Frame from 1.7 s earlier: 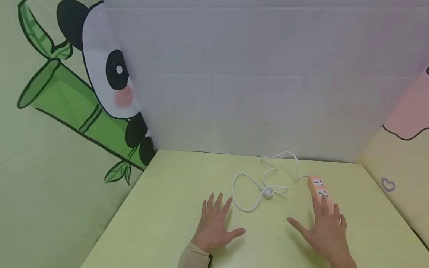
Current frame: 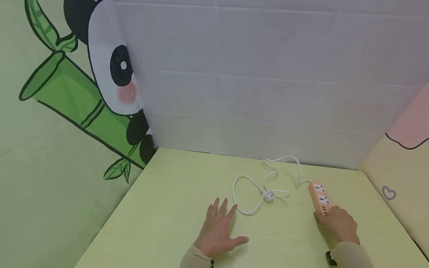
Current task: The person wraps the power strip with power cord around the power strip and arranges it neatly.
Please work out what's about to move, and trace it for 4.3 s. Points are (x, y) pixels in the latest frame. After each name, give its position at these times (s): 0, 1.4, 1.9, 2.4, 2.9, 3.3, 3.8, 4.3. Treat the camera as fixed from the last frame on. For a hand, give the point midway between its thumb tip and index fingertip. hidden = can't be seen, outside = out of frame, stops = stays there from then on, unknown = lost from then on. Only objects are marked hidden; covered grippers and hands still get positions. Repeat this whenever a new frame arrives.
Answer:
orange power strip with white cord: (322, 200) (323, 189) (320, 175) (309, 170) (302, 174) (289, 180) stops
right hand: (316, 215) (323, 199) (319, 187) (308, 184) (302, 190) (292, 193) (294, 193) (296, 193)

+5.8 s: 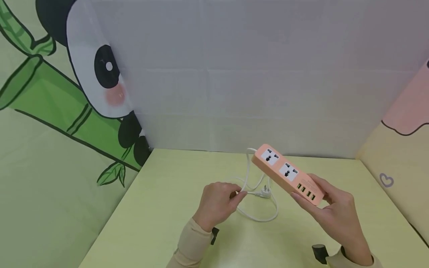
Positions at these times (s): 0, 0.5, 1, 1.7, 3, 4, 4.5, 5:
orange power strip with white cord: (288, 174) (289, 173) (285, 174) (282, 177) (271, 190) (267, 201) (265, 206) (264, 211)
left hand: (235, 197) (237, 195) (236, 198) (237, 198) (232, 195) (227, 189) stops
right hand: (293, 188) (292, 186) (288, 187) (286, 190) (277, 199) (273, 209) (272, 213) (271, 216)

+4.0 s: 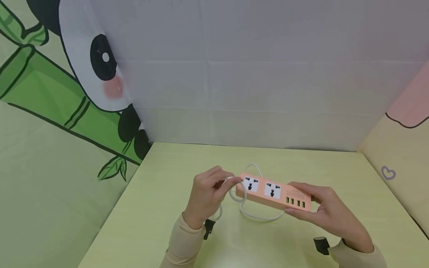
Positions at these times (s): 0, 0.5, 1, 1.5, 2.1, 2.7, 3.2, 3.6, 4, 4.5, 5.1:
orange power strip with white cord: (273, 193) (272, 198) (270, 202) (271, 206) (275, 203) (282, 198) (285, 189) (286, 184) (286, 182) (290, 178) (293, 171)
left hand: (233, 182) (232, 182) (234, 183) (236, 186) (241, 185) (239, 182) (240, 184) (241, 185) (243, 184) (247, 186) (249, 184)
right hand: (279, 200) (278, 204) (277, 207) (278, 211) (282, 207) (289, 200) (292, 193) (293, 190) (294, 186) (297, 183) (299, 178)

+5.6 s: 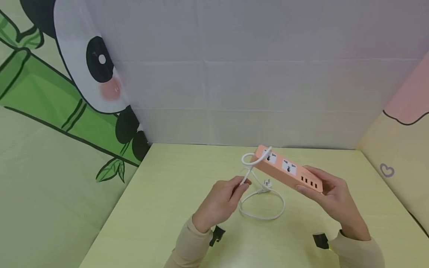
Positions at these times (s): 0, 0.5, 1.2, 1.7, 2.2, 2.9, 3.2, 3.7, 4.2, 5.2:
orange power strip with white cord: (288, 170) (289, 168) (290, 166) (290, 166) (286, 169) (284, 173) (281, 176) (278, 182) (276, 188) (273, 201)
right hand: (294, 177) (295, 175) (294, 174) (293, 174) (290, 176) (289, 179) (287, 182) (284, 187) (281, 193) (280, 202)

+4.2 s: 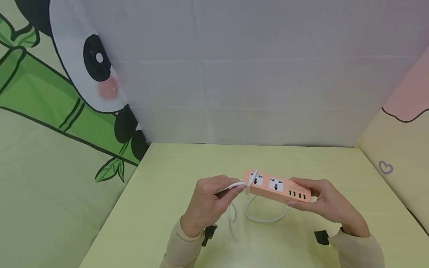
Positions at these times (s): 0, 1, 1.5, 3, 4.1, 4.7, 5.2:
orange power strip with white cord: (277, 187) (275, 200) (276, 202) (280, 205) (282, 202) (285, 189) (287, 180)
left hand: (238, 188) (238, 188) (241, 186) (247, 184) (244, 183) (249, 182) (249, 182)
right hand: (282, 192) (281, 201) (282, 203) (286, 205) (289, 201) (292, 191) (294, 183)

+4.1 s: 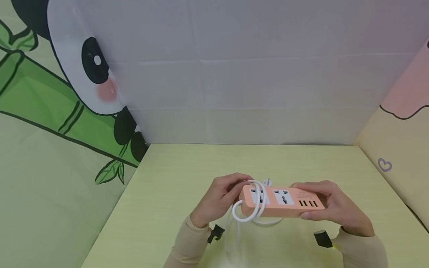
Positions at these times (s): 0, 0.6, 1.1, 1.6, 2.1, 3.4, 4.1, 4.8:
orange power strip with white cord: (282, 201) (285, 188) (287, 179) (288, 174) (286, 176) (292, 165) (300, 156) (293, 160)
left hand: (245, 183) (249, 182) (249, 182) (248, 189) (244, 191) (252, 180) (254, 184) (252, 181)
right hand: (289, 200) (291, 189) (294, 182) (295, 178) (293, 180) (299, 171) (303, 165) (297, 167)

